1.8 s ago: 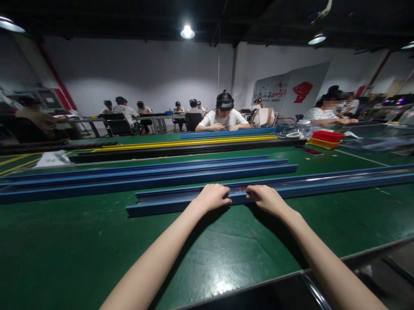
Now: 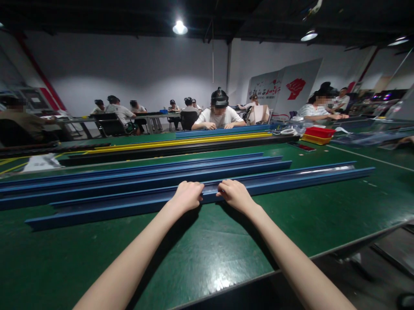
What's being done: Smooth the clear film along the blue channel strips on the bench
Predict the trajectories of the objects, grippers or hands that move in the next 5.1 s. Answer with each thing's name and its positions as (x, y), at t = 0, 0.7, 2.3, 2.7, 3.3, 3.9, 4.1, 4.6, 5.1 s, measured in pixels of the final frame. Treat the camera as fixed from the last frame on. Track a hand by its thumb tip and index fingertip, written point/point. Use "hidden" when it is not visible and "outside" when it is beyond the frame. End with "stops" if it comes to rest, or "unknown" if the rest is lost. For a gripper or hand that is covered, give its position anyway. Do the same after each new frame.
blue channel strip with clear film: (212, 192) (174, 192) (167, 199) (168, 199) (164, 195) (167, 194) (164, 193) (153, 190) (178, 184)
left hand: (200, 196)/(201, 195) (167, 197)/(165, 197) (175, 179)/(175, 176) (173, 179)/(175, 177) (171, 178)/(174, 175) (168, 175)/(173, 172) (166, 174)/(172, 171) (158, 172)/(162, 171) (203, 168)/(202, 165)
right hand: (216, 193)/(220, 193) (222, 186)/(224, 189) unknown

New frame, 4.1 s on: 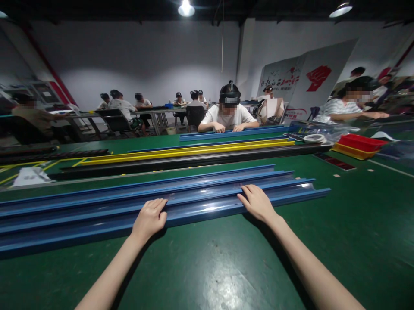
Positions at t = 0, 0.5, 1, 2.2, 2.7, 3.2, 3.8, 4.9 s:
blue channel strip with clear film: (163, 214) (151, 210) (179, 207) (189, 209) stops
black smartphone: (336, 162) (336, 162) (336, 162) (335, 163) (337, 171) (347, 200) (339, 251) (332, 272)
left hand: (162, 210)/(169, 202) (151, 206)/(157, 200) (208, 202)/(207, 194) (277, 210)/(278, 193) (279, 209)/(276, 194) (279, 211)/(279, 195) (258, 226)/(259, 208) (257, 234)/(257, 215)
right hand: (239, 195)/(240, 190) (228, 196)/(231, 189) (321, 189)/(315, 184) (339, 171)/(341, 170) (343, 180)/(343, 180) (355, 219)/(356, 220) (348, 290)/(348, 293) outside

